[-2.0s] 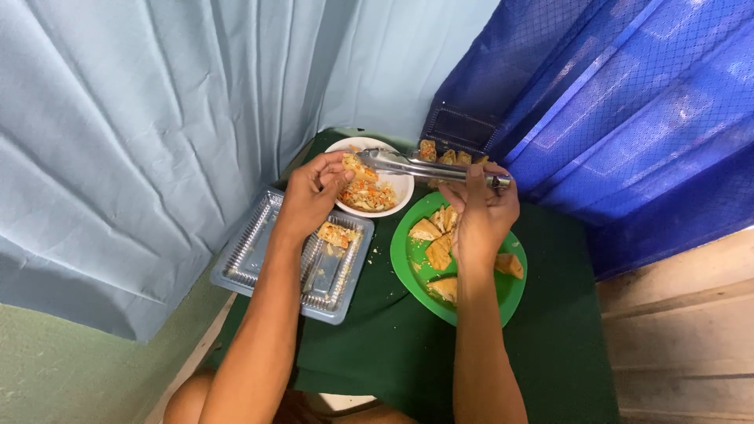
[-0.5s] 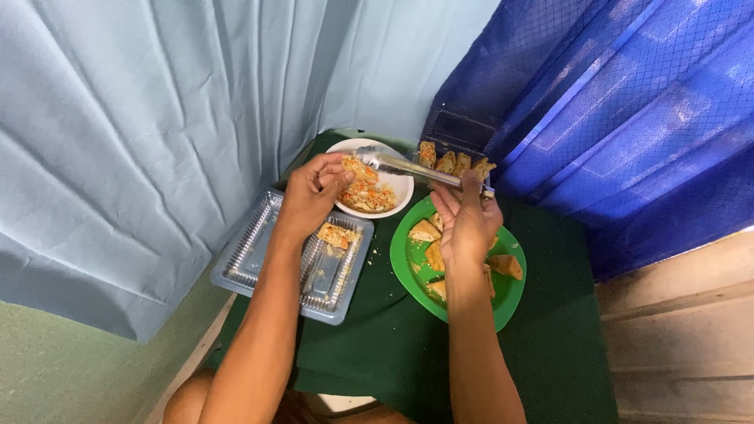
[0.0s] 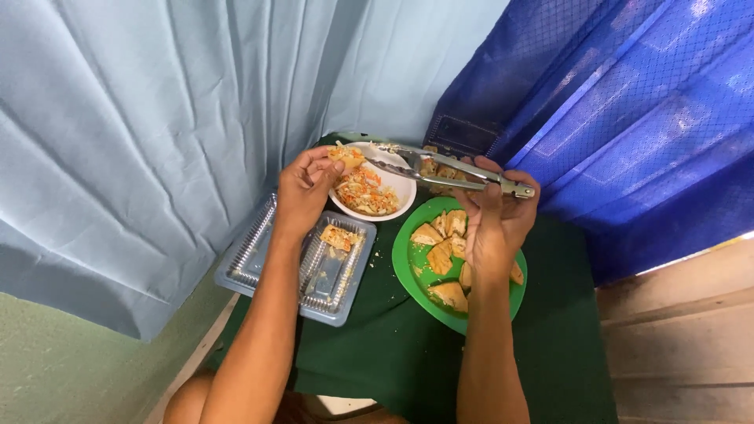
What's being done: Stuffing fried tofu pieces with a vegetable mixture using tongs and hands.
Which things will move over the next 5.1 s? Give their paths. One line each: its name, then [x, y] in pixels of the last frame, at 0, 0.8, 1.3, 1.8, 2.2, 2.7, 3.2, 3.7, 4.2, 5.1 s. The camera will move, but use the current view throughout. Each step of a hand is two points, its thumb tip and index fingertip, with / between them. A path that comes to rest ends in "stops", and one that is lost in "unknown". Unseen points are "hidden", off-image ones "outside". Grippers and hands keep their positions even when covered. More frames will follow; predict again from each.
metal tongs: [445, 172] [427, 176] [439, 175] [421, 184] [422, 171] [395, 183] [397, 189] [421, 187] [427, 183] [435, 162]
right hand: [497, 184]/[513, 178] [450, 184]/[477, 181] [469, 180]/[497, 175] [431, 175]/[455, 175] [432, 146]/[456, 144] [421, 187]/[430, 174] [430, 183]/[426, 170] [438, 180]/[439, 175] [436, 182]/[458, 175] [444, 145]/[461, 146]

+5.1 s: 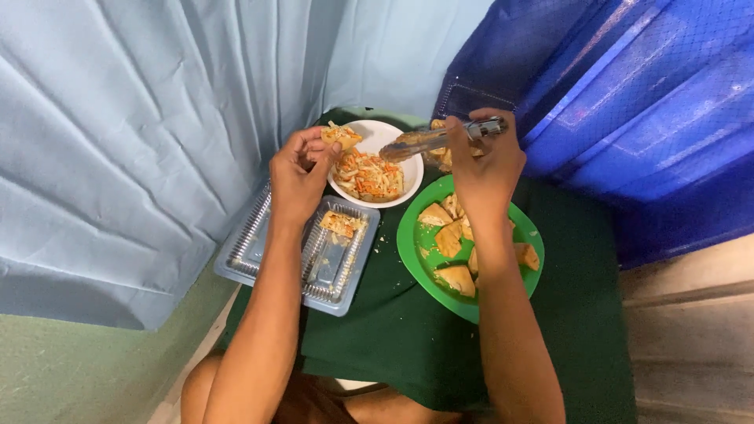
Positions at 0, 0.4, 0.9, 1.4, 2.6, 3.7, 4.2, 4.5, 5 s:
metal tongs: [438, 138] [414, 144] [448, 148] [439, 156] [409, 161] [435, 162] [406, 173] [394, 189] [411, 193]
fried tofu piece: [341, 138] [340, 138] [346, 143] [345, 153] [346, 160] [349, 148] [339, 168] [331, 196] [323, 253]
left hand: [338, 147]/[326, 133] [339, 148]/[327, 133] [340, 151]/[334, 133] [347, 159]/[342, 145] [350, 168]/[345, 142] [346, 160]/[339, 137] [339, 179]/[332, 156] [327, 208]/[320, 184] [318, 265]/[313, 242]
right hand: [449, 118]/[469, 118] [420, 128]/[440, 132] [478, 130]/[481, 133] [485, 153]/[491, 158] [458, 155]/[444, 174] [470, 155]/[476, 163] [407, 185]/[435, 176] [424, 202]/[446, 197] [366, 269]/[365, 262]

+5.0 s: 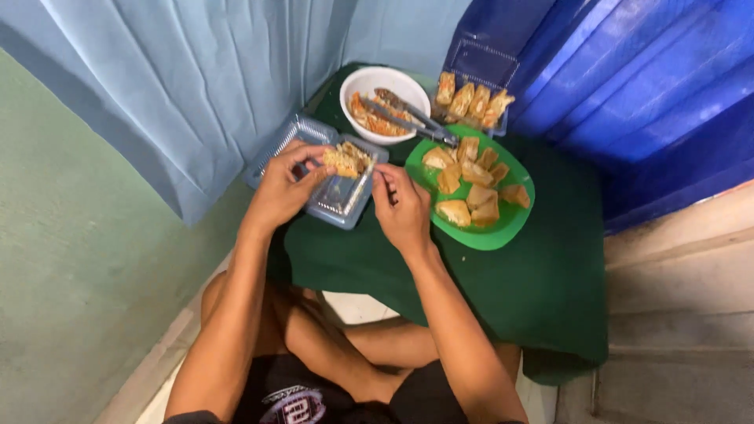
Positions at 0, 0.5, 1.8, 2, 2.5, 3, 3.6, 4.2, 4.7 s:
fried tofu piece: [341, 163] [362, 172] [351, 172] [358, 173] [354, 164] [358, 171] [438, 180] [452, 191] [434, 191]
left hand: [335, 172]/[333, 152] [351, 179]/[352, 164] [346, 178]/[344, 162] [352, 178]/[351, 162] [347, 172]/[345, 154] [352, 179]/[352, 160] [429, 188]/[429, 170] [444, 198]/[447, 181] [425, 198]/[428, 181]
right hand: [376, 175]/[376, 167] [386, 187]/[388, 181] [372, 183]/[375, 176] [372, 187]/[374, 185] [377, 182]/[378, 177] [373, 186]/[376, 178] [553, 201]/[553, 188] [513, 203]/[530, 188] [557, 202]/[553, 180]

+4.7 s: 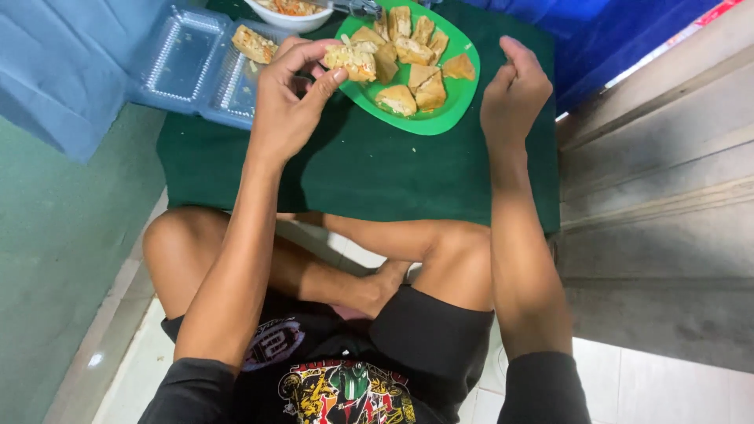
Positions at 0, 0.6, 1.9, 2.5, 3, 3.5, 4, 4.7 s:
fried tofu piece: [350, 61] [313, 40] [230, 56] [229, 47] [228, 55] [229, 57] stops
left hand: [344, 77]/[343, 51] [305, 51]/[301, 23] [213, 50]/[209, 28] [216, 54]/[212, 28] [216, 69]/[212, 28] [216, 71]/[214, 28] [213, 74]/[209, 24] [329, 53]/[338, 42]
right hand: [509, 71]/[503, 41] [362, 60]/[340, 12] [264, 33]/outside [257, 29]/outside [227, 48]/outside [231, 55]/[228, 1] [232, 52]/outside [402, 33]/[400, 21]

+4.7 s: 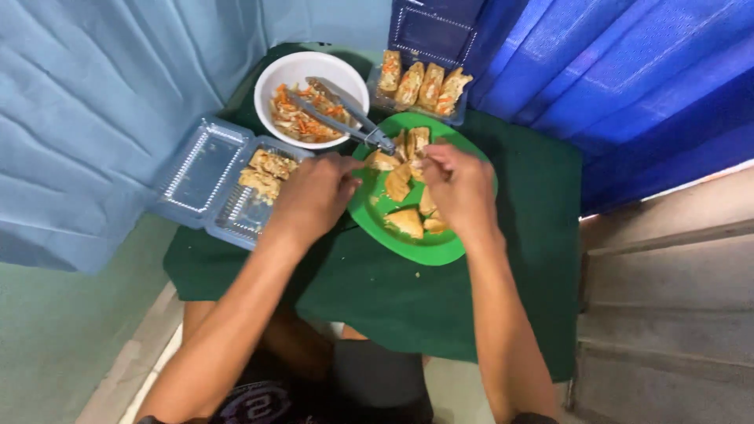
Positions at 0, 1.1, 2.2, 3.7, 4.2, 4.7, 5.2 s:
metal tongs: [342, 114] [342, 114] [365, 89] [361, 86] [339, 100] [361, 92] [365, 91]
fried tofu piece: [382, 161] [332, 131] [257, 99] [258, 91] stops
left hand: [352, 186]/[362, 173] [332, 149]/[322, 103] [257, 113]/[242, 72] [255, 106]/[243, 75] [251, 103]/[240, 74] [250, 103]/[237, 71] [249, 100]/[233, 64]
right hand: [424, 166]/[423, 154] [382, 130]/[369, 118] [373, 82]/[387, 85] [369, 78]/[382, 72] [331, 91]/[347, 83] [362, 83]/[377, 75] [372, 85]/[386, 82]

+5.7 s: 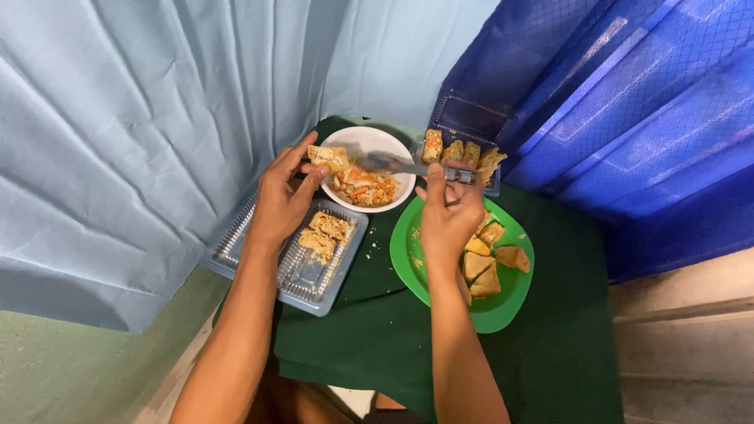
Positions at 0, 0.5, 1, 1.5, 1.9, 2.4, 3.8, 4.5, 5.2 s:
metal tongs: [415, 168] [422, 166] [404, 173] [405, 164] [423, 162] [395, 172] [401, 171] [409, 163] [399, 174]
left hand: [326, 168]/[316, 135] [329, 167]/[311, 132] [327, 171]/[314, 144] [325, 170]/[315, 142] [323, 170]/[313, 142] [328, 168]/[312, 144] [329, 173]/[316, 147] [329, 177]/[318, 150] [329, 179]/[325, 155]
right hand: [434, 166]/[444, 163] [432, 167]/[449, 160] [416, 177]/[428, 165] [446, 169]/[455, 158] [455, 169]/[466, 163] [410, 174]/[418, 165] [417, 173]/[426, 162] [450, 168]/[460, 161] [424, 173]/[436, 160]

